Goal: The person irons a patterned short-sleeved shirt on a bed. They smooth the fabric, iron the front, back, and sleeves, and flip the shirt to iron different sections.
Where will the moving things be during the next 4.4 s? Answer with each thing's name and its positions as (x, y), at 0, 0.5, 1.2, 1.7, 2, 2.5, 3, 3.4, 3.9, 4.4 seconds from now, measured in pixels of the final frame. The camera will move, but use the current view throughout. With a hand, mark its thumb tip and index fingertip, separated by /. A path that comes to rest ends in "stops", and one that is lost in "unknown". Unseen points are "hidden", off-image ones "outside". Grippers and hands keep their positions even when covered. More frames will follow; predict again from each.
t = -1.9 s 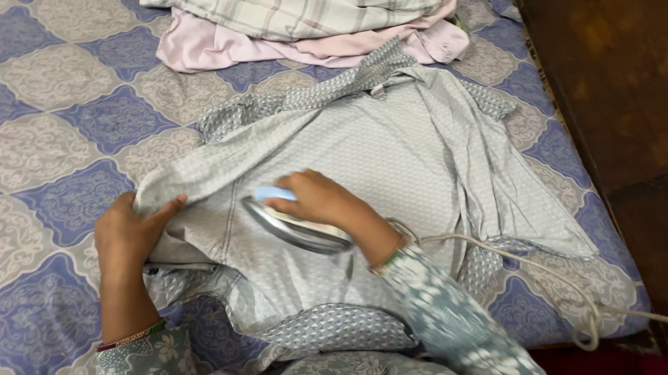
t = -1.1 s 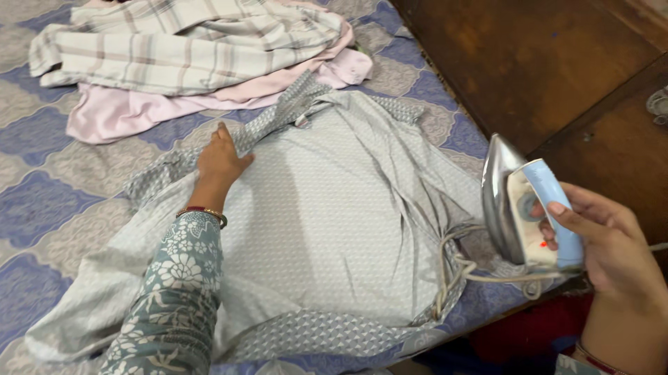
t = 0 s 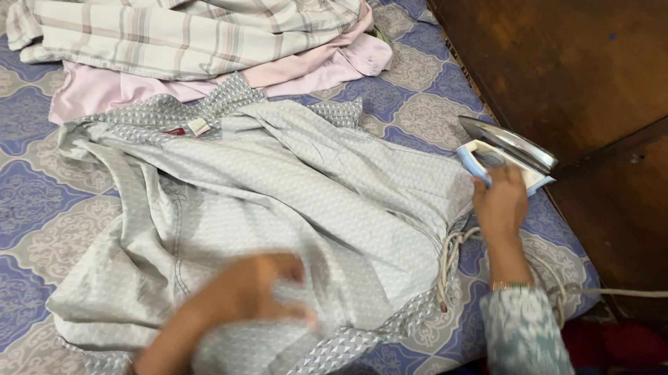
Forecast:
grey patterned short-sleeved shirt: (266, 224) (277, 230) (314, 212) (302, 185) (276, 197) (286, 230) (296, 247) (289, 229) (289, 232) (296, 239)
left hand: (290, 300)/(289, 275) (283, 303)/(286, 300) (267, 90)/(265, 72) (305, 63)/(311, 38) (306, 174)/(299, 170) (315, 233)/(304, 205) (278, 243)/(269, 228) (350, 231)/(341, 214) (317, 241)/(317, 221) outside/(387, 366)
right hand: (470, 185)/(487, 179) (495, 246)/(516, 235) (505, 135)/(503, 139) (416, 177)/(415, 164) (343, 294)/(332, 257) (482, 275)/(496, 242) (504, 298)/(506, 284) (397, 363)/(395, 340) (499, 311)/(499, 291) (518, 298)/(515, 284)

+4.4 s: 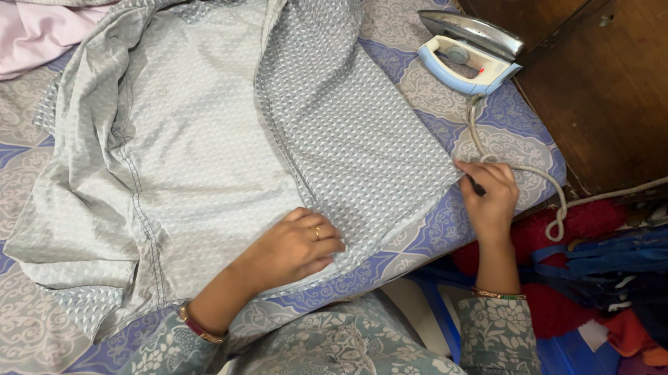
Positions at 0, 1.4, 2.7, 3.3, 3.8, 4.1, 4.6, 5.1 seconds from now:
blue and white electric iron: (470, 53) (470, 53) (470, 53) (470, 53) (470, 53) (470, 53) (470, 53) (411, 80)
grey patterned short-sleeved shirt: (235, 146) (234, 145) (232, 137) (229, 137) (226, 129) (225, 132) (225, 137) (225, 137)
left hand: (330, 264)/(339, 250) (262, 67)/(242, 65) (231, 69)/(224, 38) (227, 54)/(226, 33) (242, 64)/(247, 37) (280, 93)/(255, 57) (261, 109)/(221, 73) (252, 105)/(233, 99)
right hand: (465, 179)/(461, 165) (305, 291)/(292, 276) outside (339, 35)/(346, 29) (340, 24)/(336, 6) (301, 70)/(319, 37) (419, 106)/(430, 84) (395, 43)/(418, 51)

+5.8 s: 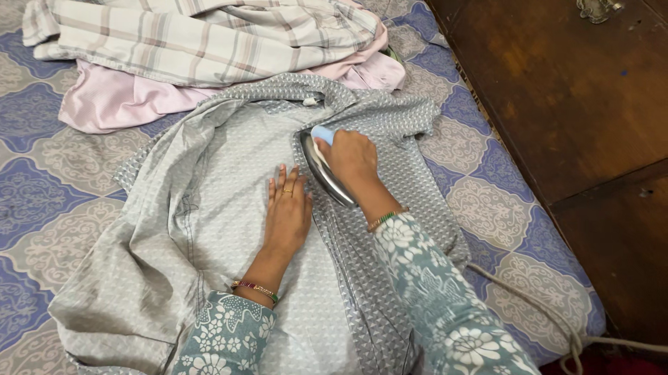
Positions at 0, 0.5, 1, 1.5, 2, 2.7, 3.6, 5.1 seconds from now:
blue and white electric iron: (330, 167) (397, 174) (440, 190) (422, 188) (438, 282) (397, 352) (356, 277) (357, 265)
grey patterned short-sleeved shirt: (282, 224) (282, 224) (282, 224) (290, 236) (291, 246) (295, 256) (295, 243) (286, 245)
left hand: (309, 195)/(303, 176) (319, 200)/(304, 171) (319, 203)/(305, 174) (472, 353)/(462, 303) (403, 367)/(404, 352) (323, 231)/(310, 231) (310, 179)/(302, 182) (291, 191)/(287, 176)
right hand: (317, 141)/(340, 149) (387, 147)/(411, 155) (427, 162)/(454, 167) (403, 188)/(418, 172) (427, 275)/(449, 262) (389, 333)/(416, 337) (346, 250)/(369, 259) (347, 246)/(370, 249)

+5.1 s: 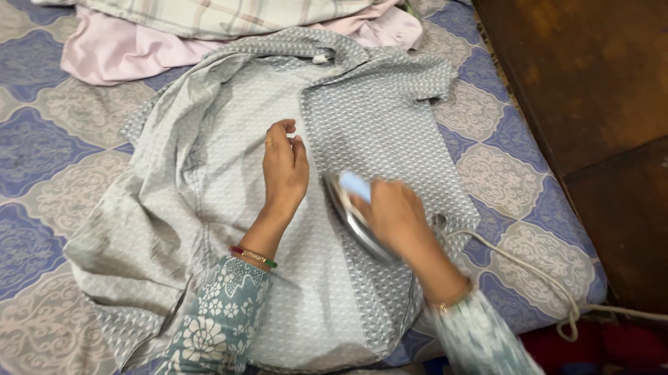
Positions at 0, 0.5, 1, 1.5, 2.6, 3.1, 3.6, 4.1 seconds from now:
blue and white electric iron: (362, 216) (470, 234) (495, 182) (515, 184) (515, 184) (515, 184) (510, 192) (449, 256)
grey patterned short-sleeved shirt: (287, 198) (287, 198) (287, 198) (324, 198) (326, 205) (333, 208) (325, 215) (316, 213)
left hand: (299, 140)/(295, 124) (364, 204)/(353, 171) (430, 279)/(418, 235) (486, 326)/(479, 285) (477, 306)/(493, 294) (494, 372)/(502, 317) (402, 328)/(400, 318) (445, 342)/(451, 334)
right hand: (353, 197)/(375, 202) (470, 204)/(490, 215) (491, 166)/(516, 158) (562, 283)/(569, 265) (499, 261)/(511, 251) (529, 253)/(557, 257) (501, 186)/(534, 175) (437, 260)/(468, 238)

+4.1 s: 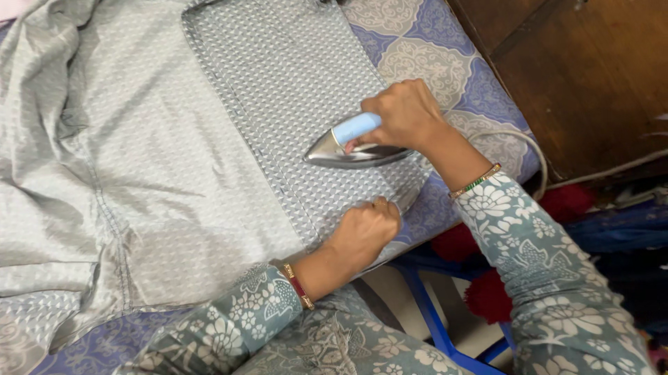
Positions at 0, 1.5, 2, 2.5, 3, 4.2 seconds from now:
blue and white electric iron: (360, 144) (385, 212) (424, 124) (479, 88) (472, 79) (472, 79)
grey patterned short-sleeved shirt: (209, 130) (214, 128) (214, 128) (214, 128) (218, 141) (216, 140)
left hand: (376, 226)/(380, 218) (296, 204)/(299, 193) (326, 196)/(310, 148) (192, 203)/(193, 185) outside (163, 298)/(168, 273)
right hand: (350, 151)/(377, 123) (381, 238)/(404, 208) (406, 98)/(451, 103) (418, 66)/(459, 36) (143, 326)/(133, 288) (244, 244)/(213, 194)

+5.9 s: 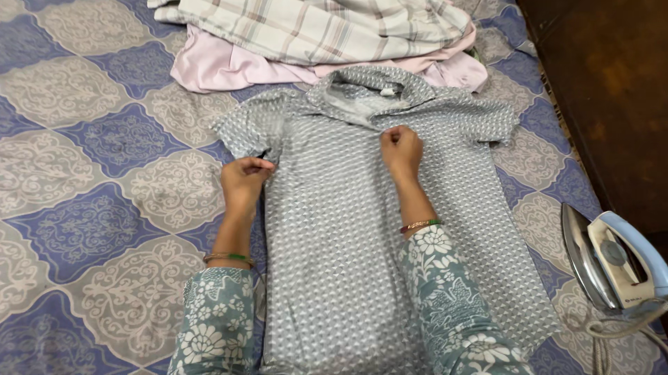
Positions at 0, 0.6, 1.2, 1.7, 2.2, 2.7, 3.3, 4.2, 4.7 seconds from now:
blue and white electric iron: (612, 260) (612, 260) (612, 260) (612, 260) (612, 260) (612, 260) (590, 245) (284, 204) (302, 340)
grey patterned short-sleeved shirt: (386, 214) (393, 215) (386, 227) (392, 228) (388, 232) (387, 225) stops
left hand: (269, 169)/(269, 165) (263, 172)/(270, 162) (338, 249)/(323, 202) (354, 288)/(353, 238) (361, 338)/(369, 266) (354, 324)/(351, 276) (250, 194)/(253, 191) (218, 168)/(230, 163) (200, 255)/(206, 251)
right hand: (383, 135)/(385, 136) (330, 182)/(347, 156) (392, 282)/(422, 265) (404, 264)/(405, 268) (392, 188)/(401, 185) (329, 250)/(340, 210) (586, 210)/(612, 204) (269, 170)/(278, 169) (294, 329)/(306, 310)

